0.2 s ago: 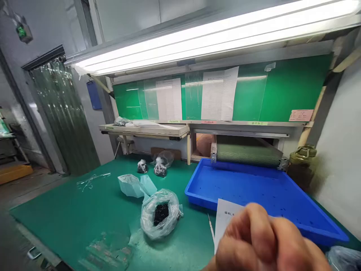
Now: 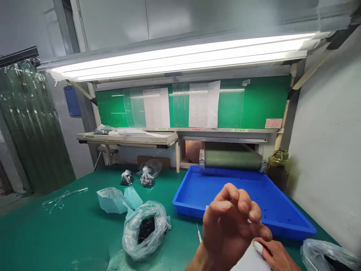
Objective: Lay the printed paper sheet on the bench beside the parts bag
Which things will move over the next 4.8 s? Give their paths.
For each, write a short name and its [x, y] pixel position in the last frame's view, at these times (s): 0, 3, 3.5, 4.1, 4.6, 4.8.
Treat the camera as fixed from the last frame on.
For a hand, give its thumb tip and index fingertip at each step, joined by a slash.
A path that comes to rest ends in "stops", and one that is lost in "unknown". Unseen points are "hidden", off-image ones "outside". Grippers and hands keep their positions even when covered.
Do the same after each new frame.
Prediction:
printed white paper sheet: [252, 261] hidden [239, 255] outside outside outside

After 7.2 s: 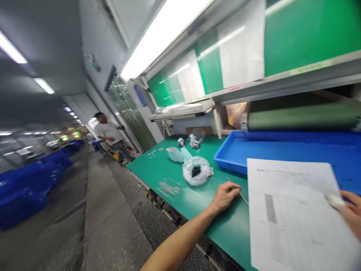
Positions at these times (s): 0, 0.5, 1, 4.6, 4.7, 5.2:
printed white paper sheet: hidden hidden [211, 155] [200, 148] stops
light teal plastic bag: [178, 154] [178, 154] [178, 154] [202, 100] [203, 96] [203, 96]
left hand: [239, 189]/[242, 191] [245, 195]/[247, 196] [247, 194]/[251, 195] unknown

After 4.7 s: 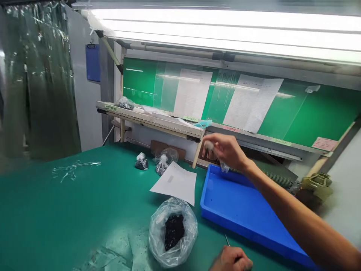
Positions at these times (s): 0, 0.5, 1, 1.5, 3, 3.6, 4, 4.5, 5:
right hand: [209, 145]/[201, 142] [268, 262]/[260, 263] [264, 261]/[260, 266] stops

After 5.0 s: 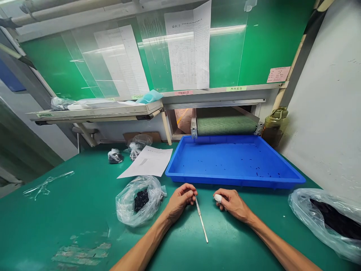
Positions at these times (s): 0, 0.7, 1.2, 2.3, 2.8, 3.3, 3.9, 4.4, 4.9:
left hand: [195, 191]/[195, 190] [196, 193]/[196, 194] [196, 191]/[197, 192] [196, 193]/[196, 190] [195, 190]/[195, 191] [193, 189]/[191, 190] [189, 184]/[189, 189] [194, 189]/[193, 189] [195, 191]/[195, 190]

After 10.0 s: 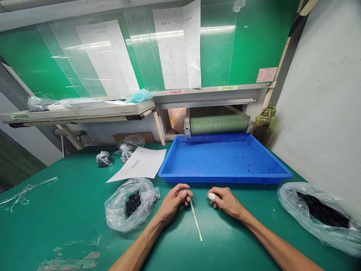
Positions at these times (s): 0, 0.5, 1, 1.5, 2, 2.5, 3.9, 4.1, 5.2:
left hand: [188, 190]/[190, 189] [188, 189]/[187, 193] [187, 188]/[185, 197] [186, 188]/[186, 199] [184, 188]/[184, 202] [188, 191]/[187, 200] [189, 192]/[185, 197] [189, 193]/[187, 193] [190, 196]/[189, 193]

